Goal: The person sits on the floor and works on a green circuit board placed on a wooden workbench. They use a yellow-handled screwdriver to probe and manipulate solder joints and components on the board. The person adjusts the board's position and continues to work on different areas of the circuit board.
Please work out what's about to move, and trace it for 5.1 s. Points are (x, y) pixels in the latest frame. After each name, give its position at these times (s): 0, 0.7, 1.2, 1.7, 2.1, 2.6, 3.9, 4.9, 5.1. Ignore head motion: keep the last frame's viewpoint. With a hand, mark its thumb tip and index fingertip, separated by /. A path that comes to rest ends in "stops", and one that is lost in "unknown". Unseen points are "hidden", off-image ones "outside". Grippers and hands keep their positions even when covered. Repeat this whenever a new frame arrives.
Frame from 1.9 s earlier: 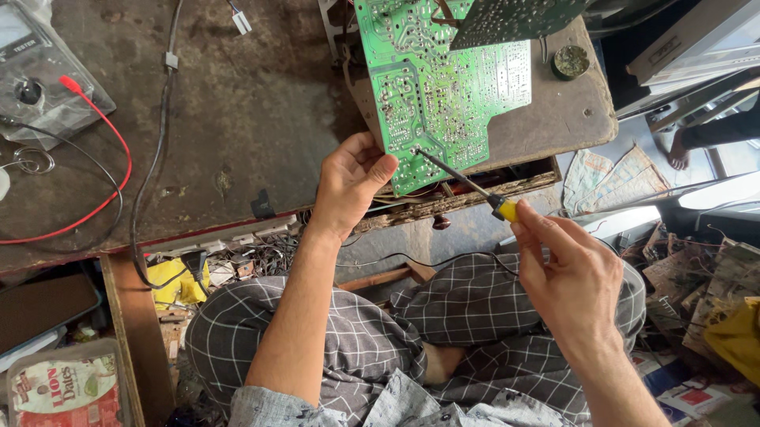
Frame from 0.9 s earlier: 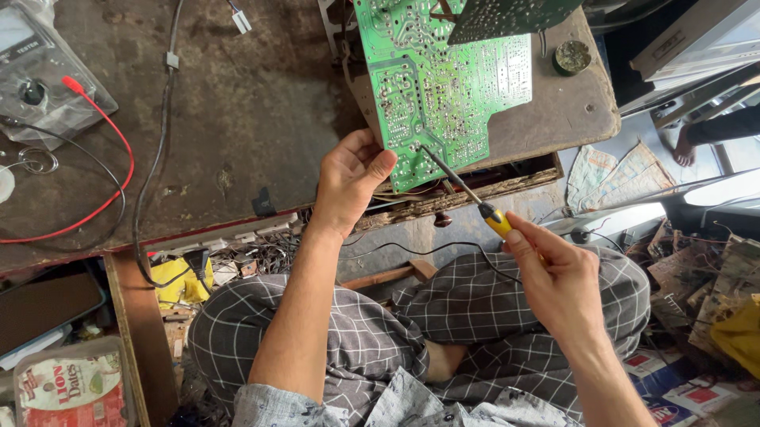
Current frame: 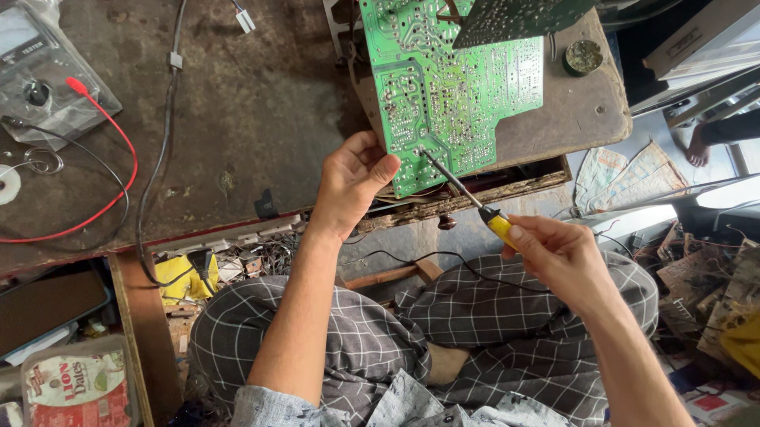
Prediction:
yellow-handled soldering iron: (488, 215) (486, 218) (484, 215) (489, 209) (494, 200) (489, 205) (478, 214) (479, 216) (486, 214)
right hand: (513, 233)/(506, 222) (510, 235)/(498, 228) (506, 234)/(501, 223) (514, 226)/(501, 225) (518, 215)/(512, 203) (513, 216)/(500, 217) (503, 227)/(488, 223) (504, 231)/(490, 223) (513, 231)/(506, 223)

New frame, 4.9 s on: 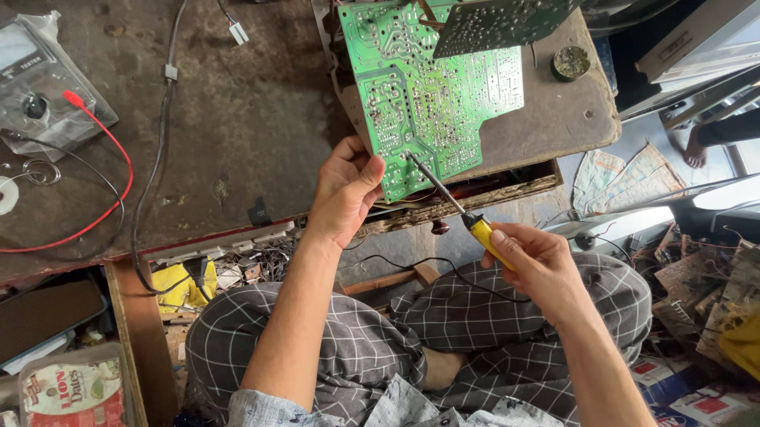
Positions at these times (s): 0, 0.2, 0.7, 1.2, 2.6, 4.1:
yellow-handled soldering iron: (471, 221) (479, 218) (606, 179) (481, 226) (485, 203) (485, 199)
right hand: (496, 235)/(483, 227) (505, 235)/(498, 227) (620, 201)/(624, 186) (502, 258)/(506, 230) (511, 235)/(504, 211) (510, 227)/(506, 205)

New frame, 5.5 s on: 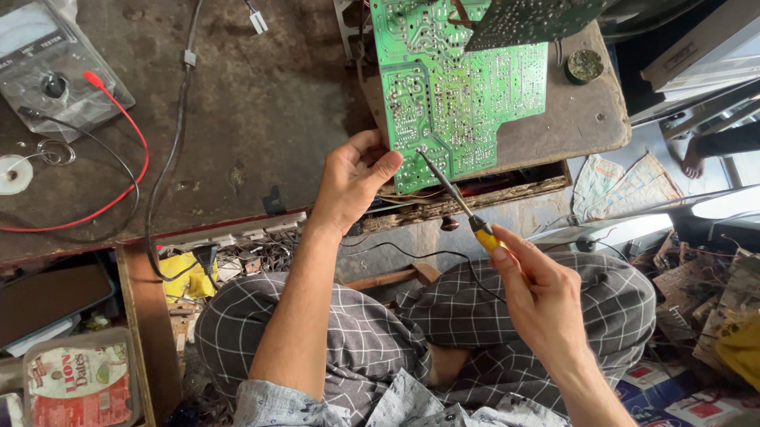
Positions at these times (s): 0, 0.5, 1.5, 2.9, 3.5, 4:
yellow-handled soldering iron: (477, 224) (476, 224) (479, 223) (487, 227) (498, 209) (488, 218)
right hand: (499, 253)/(499, 225) (496, 258)/(492, 228) (498, 255)/(496, 226) (508, 252)/(501, 229) (520, 240)/(523, 211) (499, 252)/(506, 218)

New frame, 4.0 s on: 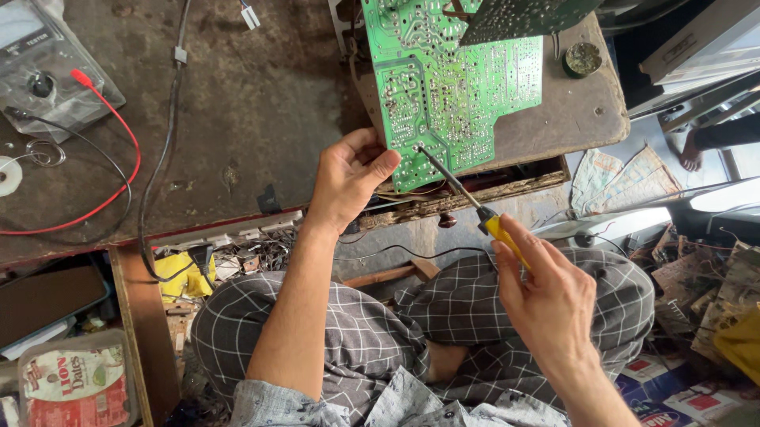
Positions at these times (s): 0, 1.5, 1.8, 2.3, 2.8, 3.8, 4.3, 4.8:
yellow-handled soldering iron: (486, 215) (484, 218) (483, 221) (474, 221) (460, 222) (480, 217) stops
green circuit board: (451, 81) (451, 80) (451, 81) (447, 83) (441, 92) (453, 82) stops
left hand: (397, 155)/(397, 139) (396, 155)/(397, 137) (397, 157)/(396, 136) (391, 161)/(390, 141) (374, 155)/(374, 133) (386, 144)/(393, 127) stops
right hand: (497, 249)/(504, 214) (506, 243)/(505, 221) (505, 245)/(503, 226) (496, 244)/(491, 225) (480, 248)/(477, 225) (502, 241)/(499, 223) stops

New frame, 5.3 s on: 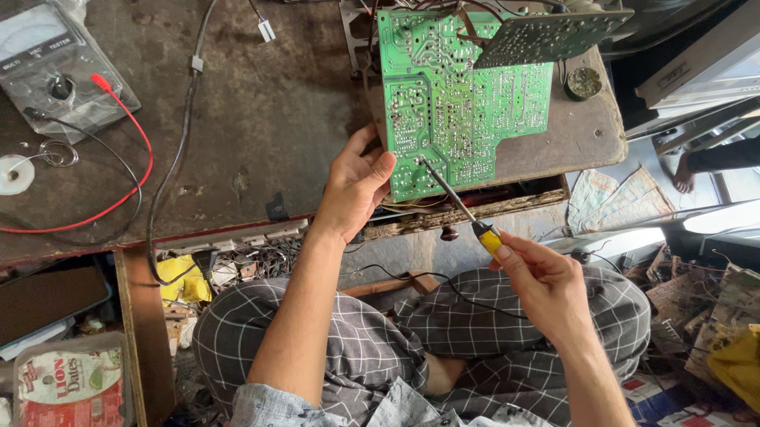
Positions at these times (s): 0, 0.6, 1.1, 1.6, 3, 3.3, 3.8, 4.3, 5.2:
yellow-handled soldering iron: (481, 229) (480, 229) (481, 229) (502, 221) (505, 207) (509, 203) (512, 194) (495, 219) (482, 235)
green circuit board: (460, 97) (459, 97) (460, 97) (460, 97) (461, 95) (462, 94) (461, 95) (460, 97) (442, 109)
left hand: (391, 155)/(389, 123) (391, 154)/(388, 120) (391, 156)/(386, 120) (390, 153)/(386, 118) (395, 155)/(386, 118) (395, 154)/(387, 116) (393, 154)/(386, 117) (390, 158)/(384, 124) (398, 184)/(384, 142)
right hand: (503, 251)/(499, 236) (502, 251)/(499, 236) (503, 251)/(499, 236) (522, 254)/(533, 230) (525, 234)/(529, 210) (528, 227)/(531, 203) (533, 213)/(533, 191) (513, 249)/(514, 227) (492, 268)/(497, 240)

